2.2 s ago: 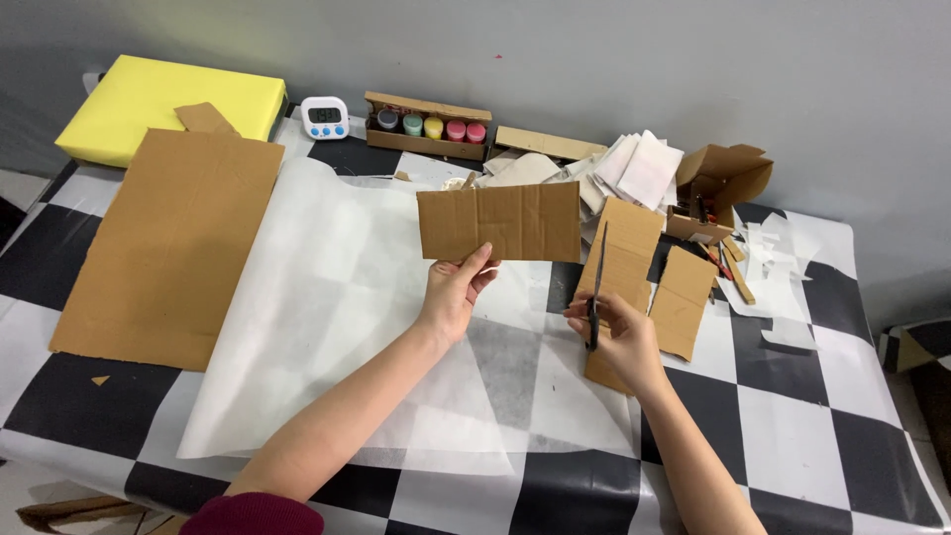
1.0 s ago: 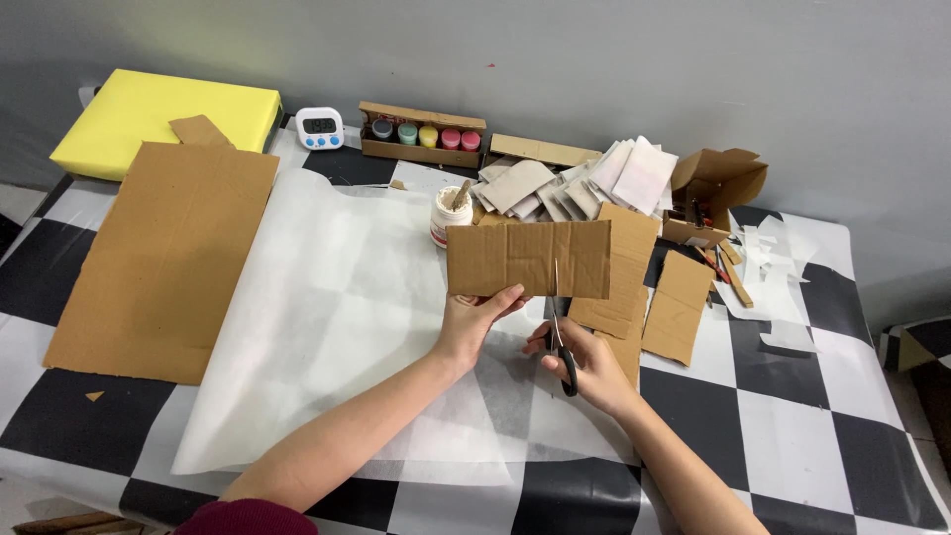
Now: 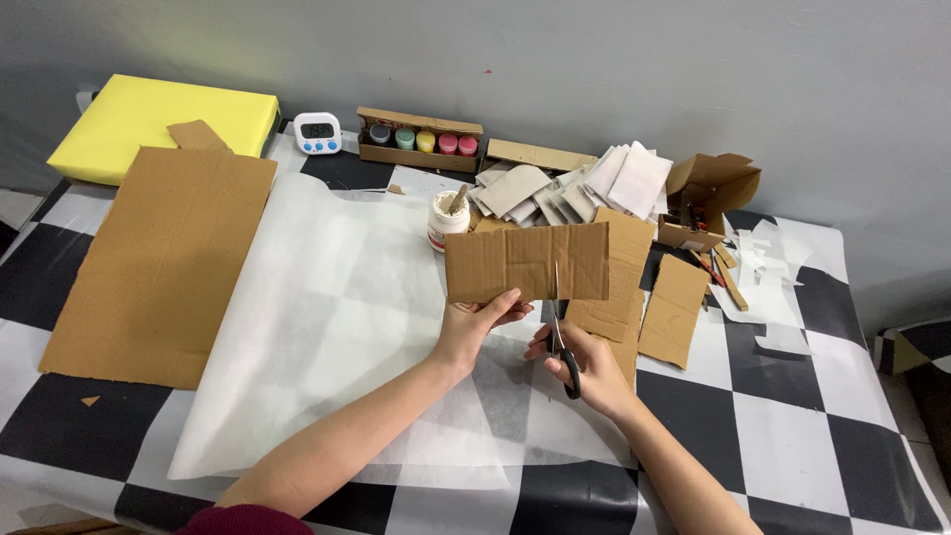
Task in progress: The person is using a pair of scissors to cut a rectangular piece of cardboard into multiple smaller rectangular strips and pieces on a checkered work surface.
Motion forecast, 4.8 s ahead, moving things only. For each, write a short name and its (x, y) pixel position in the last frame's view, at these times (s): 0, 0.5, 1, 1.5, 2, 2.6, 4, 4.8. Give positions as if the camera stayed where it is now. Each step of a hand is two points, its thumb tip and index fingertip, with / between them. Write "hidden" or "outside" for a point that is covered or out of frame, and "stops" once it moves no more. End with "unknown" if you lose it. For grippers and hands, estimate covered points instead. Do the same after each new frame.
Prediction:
creased cardboard rectangle: (526, 262) (526, 262) (526, 262) (526, 263) (526, 261) (523, 259) (534, 276) (542, 284)
left hand: (519, 293)/(514, 284) (518, 293)/(513, 281) (519, 293)/(513, 279) (519, 294)/(513, 280) (519, 293)/(514, 280) (518, 292)/(515, 284) (529, 305)/(526, 304) (532, 313)/(531, 310)

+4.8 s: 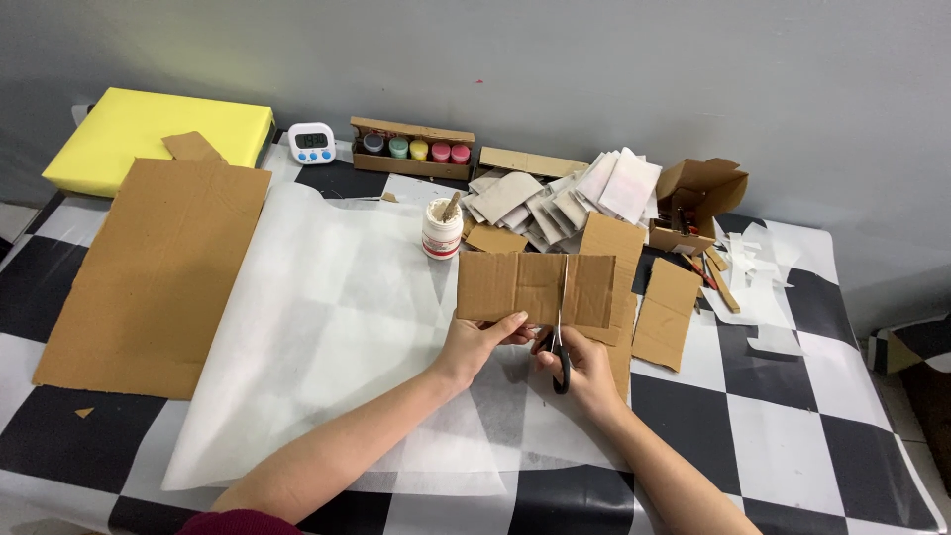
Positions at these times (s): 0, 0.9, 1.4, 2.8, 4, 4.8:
black-handled scissors: (560, 330) (564, 331) (567, 341) (566, 312) (530, 295) (529, 301)
creased cardboard rectangle: (535, 288) (537, 291) (520, 297) (505, 249) (518, 236) (520, 239)
small plain cardboard piece: hidden hidden (598, 298) (547, 290) stops
left hand: (525, 317)/(525, 315) (531, 321)/(530, 319) (538, 327)/(537, 323) (486, 270)/(490, 271) (499, 256)/(496, 268) (497, 254)/(494, 273)
right hand: (534, 352)/(535, 345) (539, 346)/(542, 352) (532, 340)/(549, 358) (545, 339)/(539, 310) (517, 320)/(507, 316) (515, 318)/(509, 321)

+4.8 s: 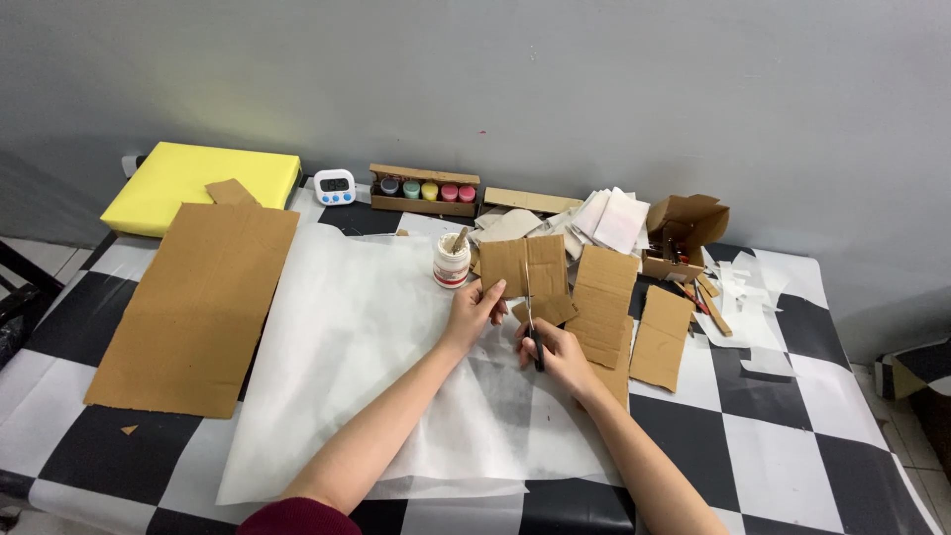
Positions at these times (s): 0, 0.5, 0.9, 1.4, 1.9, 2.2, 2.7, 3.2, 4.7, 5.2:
creased cardboard rectangle: (523, 267) (522, 266) (522, 266) (519, 265) (525, 275) (526, 276) (531, 281) (534, 288) (531, 290) (525, 292)
left hand: (502, 281)/(500, 299) (503, 282)/(503, 300) (504, 282)/(503, 301) (501, 281)/(500, 300) (508, 287)/(505, 305) (508, 288)/(505, 307) (514, 293)/(509, 313) (520, 299)/(511, 323) (525, 304)/(515, 328) (525, 306)/(517, 330)
right hand: (520, 339)/(515, 342) (518, 343)/(515, 343) (517, 342)/(514, 343) (516, 344)/(514, 340) (518, 341)/(516, 347) (514, 344)/(512, 348) (518, 340)/(517, 343) (522, 341)/(520, 341) (526, 331)/(539, 347) (527, 329)/(541, 350)

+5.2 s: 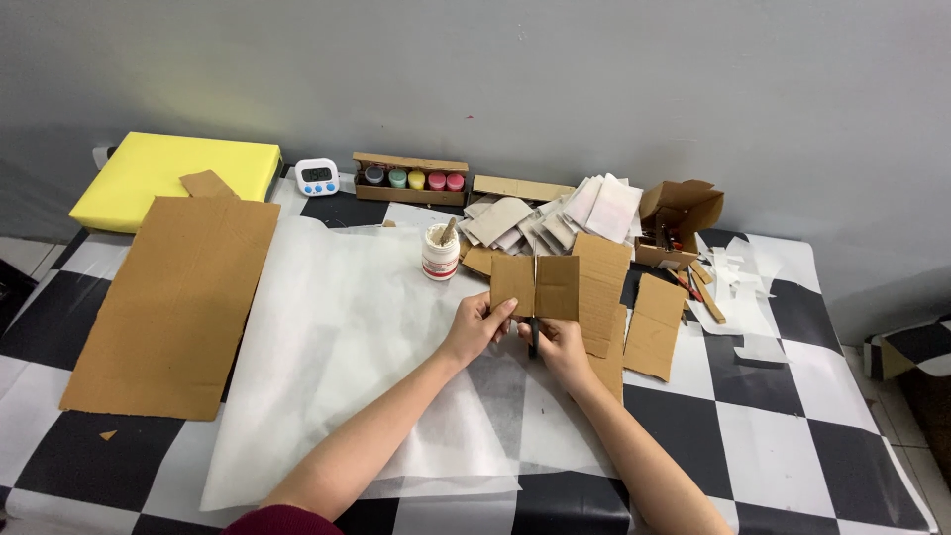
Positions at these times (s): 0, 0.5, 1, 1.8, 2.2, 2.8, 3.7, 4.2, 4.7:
black-handled scissors: (533, 325) (516, 335) (515, 351) stops
creased cardboard rectangle: (516, 285) (477, 260) (481, 264) (489, 265) (489, 269) (497, 269) (515, 280) (510, 283) (480, 263)
small plain cardboard piece: (534, 310) (534, 310) (534, 310) (534, 310) (514, 318) (530, 279) (506, 287) (503, 288) hidden
small printed cardboard piece: (557, 287) (524, 293) (524, 293) (524, 293) (516, 308) (531, 273) (512, 282) (505, 284) (472, 263)
left hand: (516, 300)/(508, 325) (475, 270)/(482, 296) (473, 269)/(487, 295) (491, 273)/(484, 310) (490, 276)/(482, 313) (500, 287)/(502, 316) (508, 311)/(527, 282) (496, 294)/(494, 258) (469, 278)/(461, 248)
right hand: (519, 322)/(533, 343) (521, 355)/(521, 339) (529, 369)/(520, 345) (545, 334)/(518, 289) (544, 333)/(525, 285) (517, 304)/(545, 260) (497, 320)/(522, 257) (502, 310)/(514, 247) (486, 285)/(486, 255)

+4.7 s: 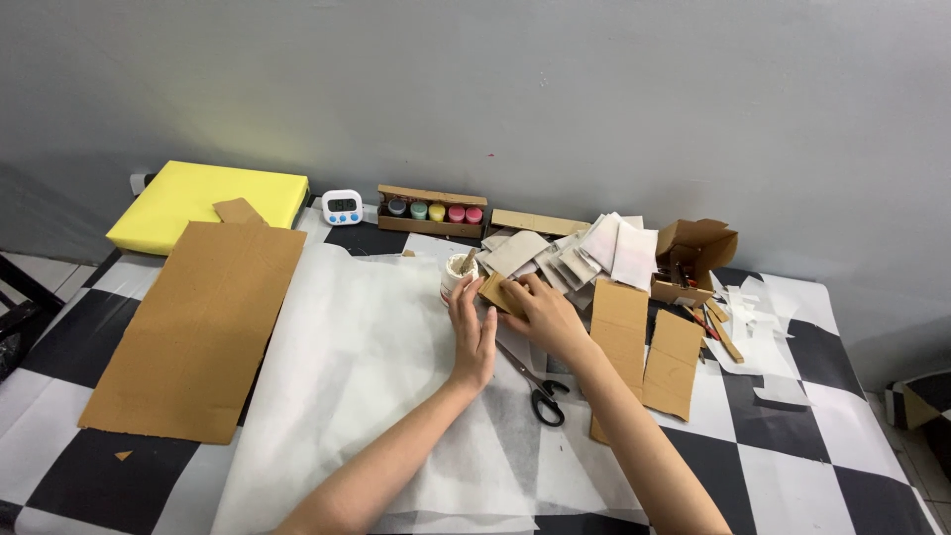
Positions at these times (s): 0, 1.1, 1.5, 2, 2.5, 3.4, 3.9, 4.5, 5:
black-handled scissors: (536, 385) (536, 385) (536, 385) (536, 385) (536, 385) (554, 381) (552, 372) (643, 312) (616, 315)
small printed cardboard piece: (501, 293) (528, 295) stops
long cardboard rectangle: (620, 336) (620, 336) (628, 344) (639, 340) (555, 324) (540, 318) (495, 309) (543, 342) (553, 343)
left hand: (491, 309)/(483, 280) (513, 317)/(518, 325) (526, 332)/(520, 334) (522, 326)/(527, 335) (537, 328)/(521, 309) (508, 308)/(503, 292) (472, 289)/(479, 284) (514, 321)/(516, 308) (499, 298)/(507, 298)
right hand: (505, 317)/(505, 287) (628, 320)/(653, 290) (637, 338)/(655, 296) (641, 332)/(655, 285) (589, 329)/(600, 302) (573, 411)/(560, 381) (576, 392)/(562, 364) (625, 332)/(628, 307) (593, 336)/(604, 311)

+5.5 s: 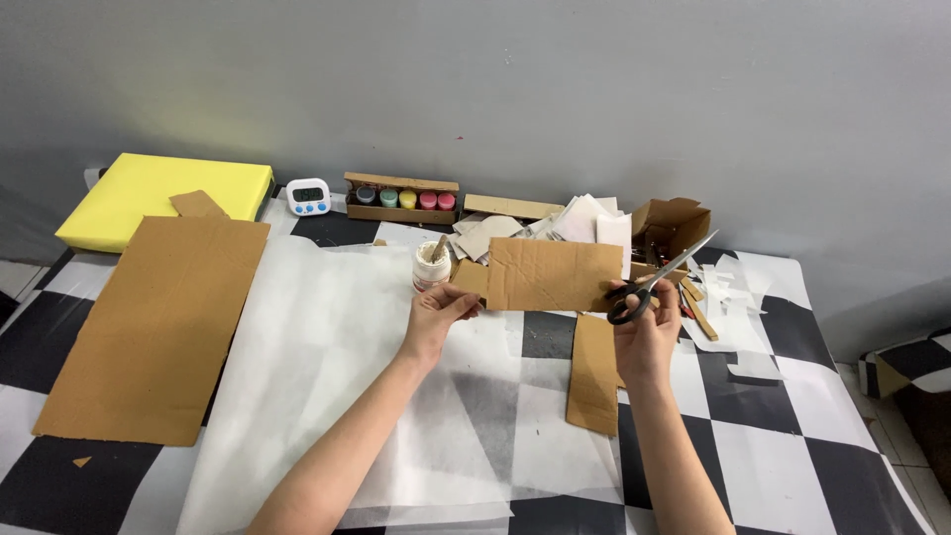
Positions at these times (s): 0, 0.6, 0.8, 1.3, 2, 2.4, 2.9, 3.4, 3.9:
black-handled scissors: (649, 285) (602, 293) (587, 293) (545, 332) (526, 353) stops
long cardboard rectangle: (554, 275) (512, 292) (500, 284) (464, 261) (496, 283) stops
left hand: (478, 297)/(475, 296) (516, 316)/(514, 324) (501, 302)/(508, 316) (465, 283)/(468, 280) (493, 306)/(497, 301) (495, 309)/(498, 303) (496, 312)/(498, 306) (494, 310)/(495, 303) (494, 309)/(501, 315)
right hand: (627, 293)/(645, 277) (575, 309)/(591, 289) (564, 314)/(575, 293) (531, 382)/(538, 341) (522, 386)/(516, 354) (521, 379)/(519, 353) (519, 378)/(520, 354) (519, 374)/(517, 352) (523, 374)/(519, 362)

